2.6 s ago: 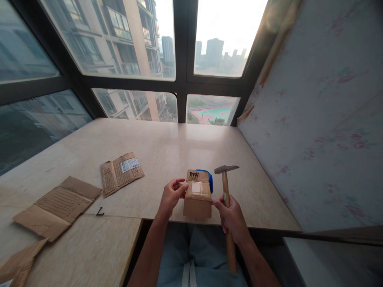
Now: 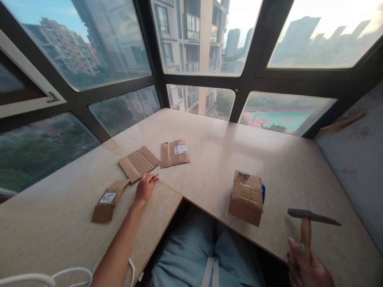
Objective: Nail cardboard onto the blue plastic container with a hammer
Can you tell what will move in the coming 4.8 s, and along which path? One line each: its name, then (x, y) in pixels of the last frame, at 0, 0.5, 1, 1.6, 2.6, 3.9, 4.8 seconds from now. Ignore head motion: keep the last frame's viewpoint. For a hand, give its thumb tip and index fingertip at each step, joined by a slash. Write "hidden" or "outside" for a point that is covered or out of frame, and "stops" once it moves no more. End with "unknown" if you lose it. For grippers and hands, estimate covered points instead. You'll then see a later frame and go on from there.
hammer with wooden handle: (306, 235) (305, 236) (304, 237) (309, 248) (311, 251) (312, 254) (290, 197)
black nail: (157, 175) (156, 178) (167, 170) (225, 168) (254, 172) (252, 175) (251, 175)
left hand: (157, 177)/(157, 179) (156, 180)/(157, 181) (167, 175)/(168, 171) (223, 170)/(220, 169) (253, 174)/(254, 173) (252, 178)/(252, 174) (251, 179)/(251, 174)

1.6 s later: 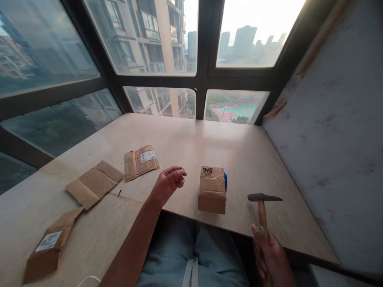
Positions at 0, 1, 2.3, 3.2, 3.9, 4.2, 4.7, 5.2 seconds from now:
hammer with wooden handle: (263, 221) (265, 222) (266, 225) (242, 183) (238, 181) (237, 183) (237, 181) (242, 186)
black nail: (183, 170) (218, 166) (218, 169) (214, 168) stops
left hand: (183, 172)/(182, 171) (215, 168)/(216, 167) (215, 172)/(215, 168) (215, 173)/(215, 168) (214, 174)/(215, 165) (214, 174)/(215, 166) (215, 174)/(215, 167) (214, 174)/(214, 163)
right hand: (252, 225)/(258, 243) (255, 224)/(260, 240) (255, 223)/(257, 236) (237, 185)/(243, 197) (233, 184)/(240, 197) (233, 185)/(240, 199) (234, 184)/(240, 198) (239, 189)/(243, 203)

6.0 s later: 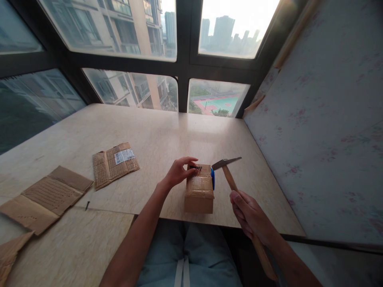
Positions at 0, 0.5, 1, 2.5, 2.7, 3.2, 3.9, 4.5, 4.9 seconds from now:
hammer with wooden handle: (234, 188) (234, 189) (234, 190) (246, 210) (249, 212) (259, 215) (259, 217) stops
black nail: (87, 205) (87, 205) (87, 205) (99, 191) (140, 174) (196, 162) (203, 168) stops
left hand: (197, 170)/(198, 161) (197, 170)/(197, 162) (197, 172)/(195, 159) (103, 190)/(101, 188) (145, 177)/(146, 168) (200, 163)/(198, 158) (205, 168)/(206, 158) stops
right hand: (231, 192)/(234, 204) (231, 192)/(234, 205) (231, 194)/(234, 206) (244, 225)/(248, 242) (247, 225)/(248, 241) (257, 227)/(255, 244) (258, 227)/(255, 242) (255, 224)/(251, 238) (254, 224)/(250, 237)

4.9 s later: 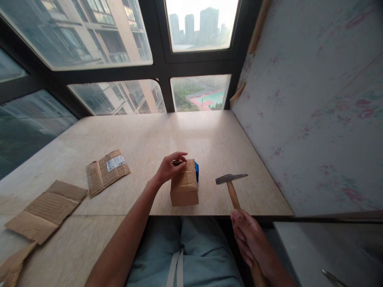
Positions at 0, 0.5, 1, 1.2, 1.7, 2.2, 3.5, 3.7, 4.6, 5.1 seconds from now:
hammer with wooden handle: (236, 203) (235, 203) (232, 201) (230, 200) (225, 198) (210, 177) (209, 174) (206, 178) (208, 186) (207, 182)
right hand: (233, 209)/(233, 222) (232, 210)/(232, 222) (228, 208)/(230, 221) (226, 207)/(230, 221) (222, 205)/(226, 221) (207, 180)/(209, 192) (204, 177)/(210, 189) (202, 181)/(208, 192) (196, 187)/(200, 193) (195, 183)/(201, 188)

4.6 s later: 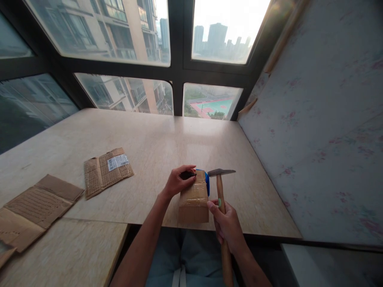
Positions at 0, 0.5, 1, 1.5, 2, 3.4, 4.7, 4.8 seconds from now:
hammer with wooden handle: (221, 199) (221, 195) (228, 188) (219, 186) (216, 190) (215, 186) (212, 190) (210, 190)
left hand: (196, 177)/(196, 168) (197, 174)/(197, 165) (197, 175)/(198, 166) (196, 175)/(197, 165) (197, 176)/(197, 166) (192, 175)/(193, 173) (187, 176)/(188, 170) (186, 176)/(188, 171)
right hand: (210, 200)/(211, 206) (210, 195)/(213, 201) (224, 190)/(219, 197) (215, 190)/(216, 203) (213, 192)/(217, 204) (210, 189)/(214, 199) (206, 192)/(210, 203) (204, 192)/(208, 203)

